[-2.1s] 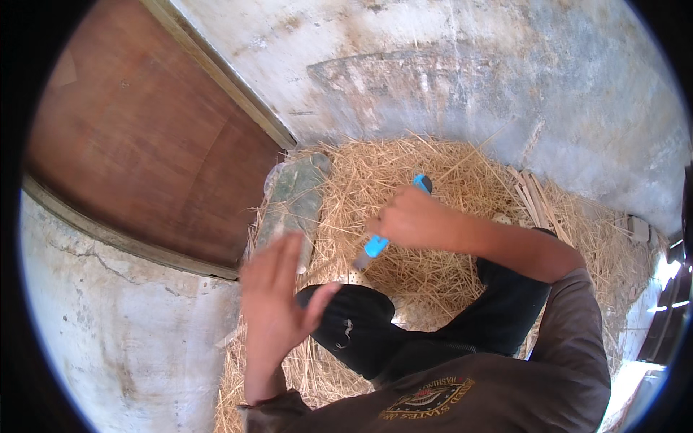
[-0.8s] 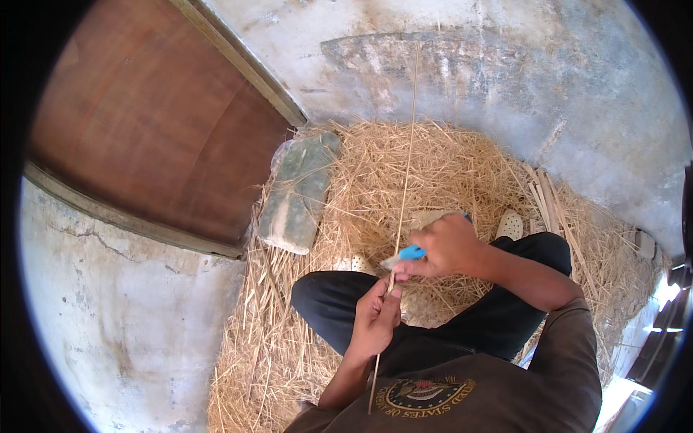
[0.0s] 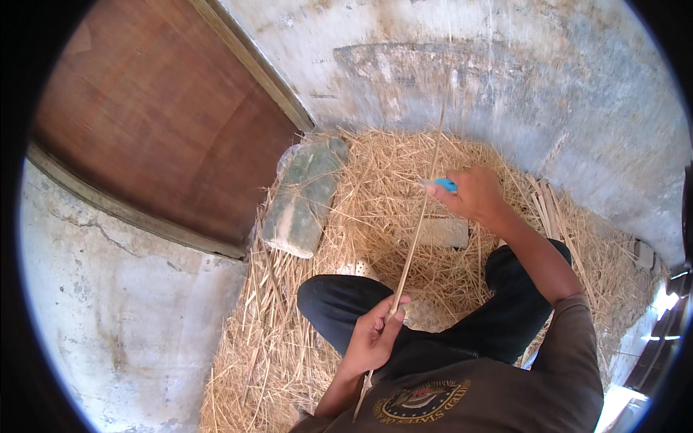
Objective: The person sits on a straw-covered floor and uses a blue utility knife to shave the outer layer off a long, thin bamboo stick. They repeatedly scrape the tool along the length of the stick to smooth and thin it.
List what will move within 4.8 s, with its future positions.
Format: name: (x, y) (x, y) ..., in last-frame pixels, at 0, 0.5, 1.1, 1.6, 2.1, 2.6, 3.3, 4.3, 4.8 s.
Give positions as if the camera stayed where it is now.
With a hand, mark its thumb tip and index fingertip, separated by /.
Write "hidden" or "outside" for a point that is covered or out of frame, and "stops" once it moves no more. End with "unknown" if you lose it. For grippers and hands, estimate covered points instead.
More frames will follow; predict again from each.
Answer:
blue utility knife: (446, 185) (445, 195) (476, 154) (507, 131) (560, 100) (489, 164) (460, 222) (450, 229) (476, 174)
long thin bamboo stick: (419, 229) (426, 221) (438, 223) (469, 226) (477, 281) (372, 201) (438, 165) (440, 208) (447, 219)
left hand: (400, 313)/(407, 297) (401, 320)/(407, 304) (404, 337)/(411, 318) (414, 357)/(422, 340) (406, 386)/(415, 374) (375, 295)/(391, 283) (442, 255)/(437, 255) (429, 335)/(408, 325) (423, 361)/(399, 349)
right hand: (419, 213)/(449, 208) (426, 208)/(458, 204) (458, 159)/(483, 161) (494, 128)/(511, 132) (544, 89)/(558, 105) (472, 154)/(486, 173) (444, 239)/(471, 221) (433, 240)/(465, 222) (450, 194)/(481, 195)

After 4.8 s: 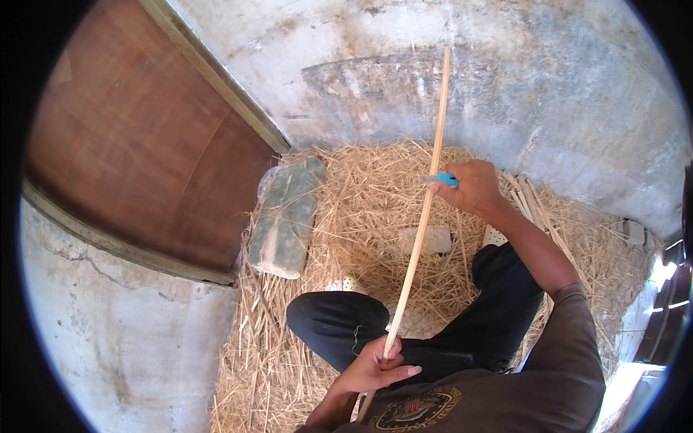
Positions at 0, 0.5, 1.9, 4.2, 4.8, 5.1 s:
blue utility knife: (447, 180) (445, 204) (464, 176) (408, 266) (411, 231) (410, 245)
long thin bamboo stick: (422, 227) (423, 233) (429, 226) (398, 202) (398, 215) (394, 210)
left hand: (414, 368)/(388, 359) (404, 380)/(382, 370) (366, 364)/(365, 383) (396, 302)/(397, 299) (397, 311)/(395, 304) (394, 302)/(391, 297)
right hand: (422, 203)/(455, 199) (431, 200)/(457, 196) (453, 171)/(472, 180) (397, 286)/(428, 260) (395, 258)/(428, 235) (395, 267)/(427, 242)

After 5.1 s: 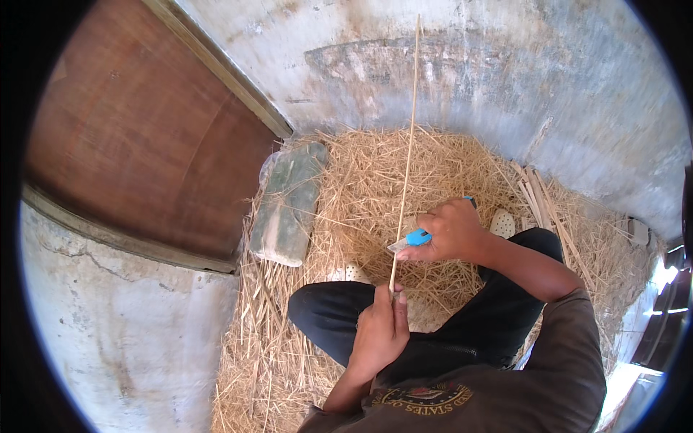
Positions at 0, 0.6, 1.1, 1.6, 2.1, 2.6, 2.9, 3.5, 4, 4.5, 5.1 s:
blue utility knife: (419, 237) (441, 182) (422, 239) (422, 235) (448, 176) (414, 266) (417, 257) (430, 207) (452, 165) (480, 121) (537, 124)
long thin bamboo stick: (404, 200) (418, 204) (402, 210) (410, 210) (423, 216) (396, 214) (412, 214) (412, 204) (427, 210) (444, 221) (483, 302)
left hand: (402, 298)/(398, 292) (407, 312)/(402, 305) (413, 301)/(411, 299) (418, 313)/(406, 310) (422, 343)/(404, 338) (414, 314)/(401, 309) (424, 320)/(405, 313) (423, 327)/(399, 322) (428, 346)/(401, 338) (416, 377)/(389, 371) (368, 406)/(348, 404)
right hand: (404, 260)/(437, 235) (418, 202)/(453, 194) (408, 264)/(440, 242) (407, 254)/(443, 234) (430, 186)/(462, 183) (401, 281)/(434, 258) (406, 267)/(441, 248) (412, 232)/(444, 218) (430, 181)/(466, 178) (464, 123)/(491, 135) (517, 112)/(536, 133)

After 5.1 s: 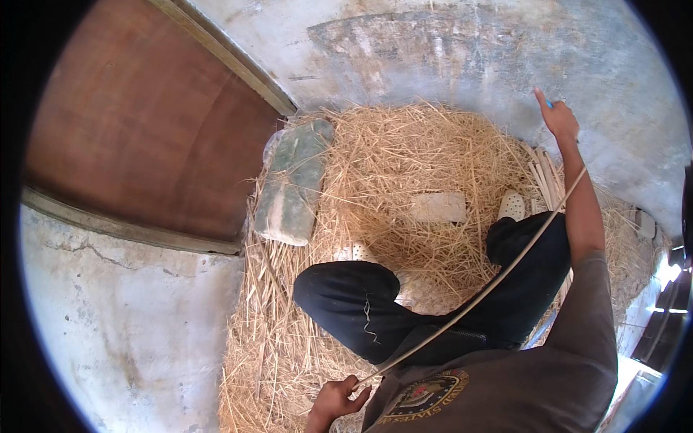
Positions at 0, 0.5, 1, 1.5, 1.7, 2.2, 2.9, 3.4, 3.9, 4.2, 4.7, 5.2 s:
blue utility knife: (550, 105) (501, 135) (469, 197) (422, 269) (422, 269) (420, 272) (431, 228) (476, 145) (439, 255) (437, 262) (439, 245) (478, 137)
long thin bamboo stick: (493, 286) (413, 211) (361, 193) (400, 191) (413, 208) (404, 214) (408, 204) (451, 207) (423, 201) (428, 195) (430, 198) (447, 208)
left hand: (374, 391)/(353, 389) (383, 323)/(387, 323) (373, 291)/(379, 290) (398, 286)/(403, 289) (406, 293)/(411, 295) (410, 305)/(409, 303) (414, 308)/(409, 305) (429, 328)/(424, 325) (421, 304)/(420, 301) (423, 309)/(417, 306) (416, 319)/(412, 315) (417, 341)/(412, 336)
right hand: (531, 91)/(548, 115) (477, 134)/(509, 153) (502, 110)/(525, 136) (411, 291)/(443, 264) (411, 291)/(443, 266) (409, 294)/(443, 272) (415, 252)/(450, 234) (452, 152)/(478, 163) (422, 274)/(458, 256) (419, 285)/(455, 260) (418, 273)/(454, 246) (452, 145)/(471, 151)

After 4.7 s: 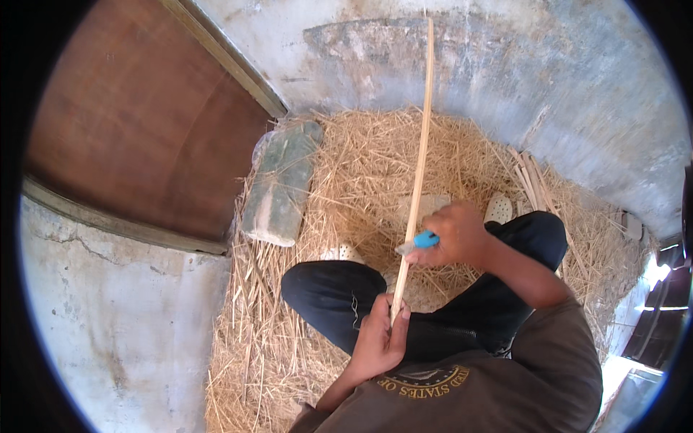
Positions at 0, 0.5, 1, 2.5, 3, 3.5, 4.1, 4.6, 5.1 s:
blue utility knife: (427, 239) (463, 137) (442, 181) (470, 115) (523, 104) (500, 127) (428, 206) (439, 183) (436, 204)
long thin bamboo stick: (418, 193) (434, 203) (419, 191) (437, 198) (461, 235) (395, 207) (412, 191) (415, 198) (421, 201)
left hand: (407, 312)/(402, 308) (407, 335)/(403, 330) (400, 315)/(395, 297) (391, 346)/(390, 340) (374, 375)/(371, 368) (368, 348)/(367, 334) (413, 271)/(412, 253) (407, 276)/(416, 266) (408, 291)/(416, 279)
right hand: (407, 266)/(442, 240) (438, 144)/(456, 151) (416, 210)/(448, 202) (452, 121)/(479, 125) (508, 96)/(525, 118) (479, 123)/(501, 148) (409, 233)/(446, 218) (419, 202)/(452, 194) (419, 214)/(450, 202)

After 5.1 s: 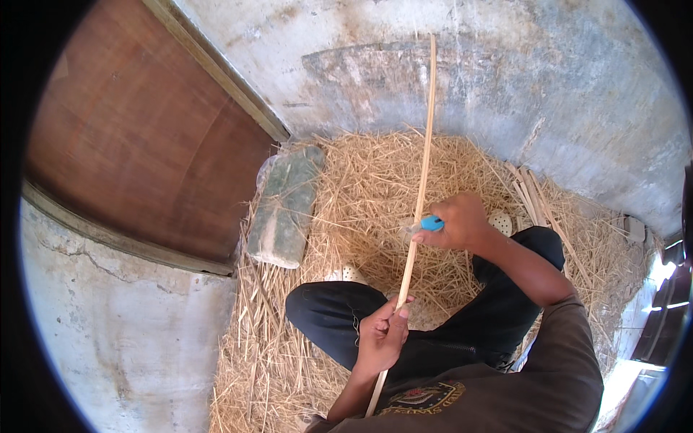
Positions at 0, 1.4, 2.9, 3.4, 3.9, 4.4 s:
blue utility knife: (432, 224) (413, 250) (433, 204) (428, 221) (466, 131) (511, 93)
long thin bamboo stick: (417, 222) (389, 218) (412, 224) (407, 224) (427, 227) (459, 230)
left hand: (405, 308)/(413, 296) (395, 298)/(395, 279) (398, 313)/(409, 298) (395, 316)/(404, 300) (395, 347)/(401, 329) (392, 381)/(397, 371)
right hand: (416, 234)/(446, 221) (396, 272)/(426, 252) (410, 227)/(443, 216) (412, 235)/(446, 220) (446, 137)/(475, 139) (495, 90)/(513, 99)

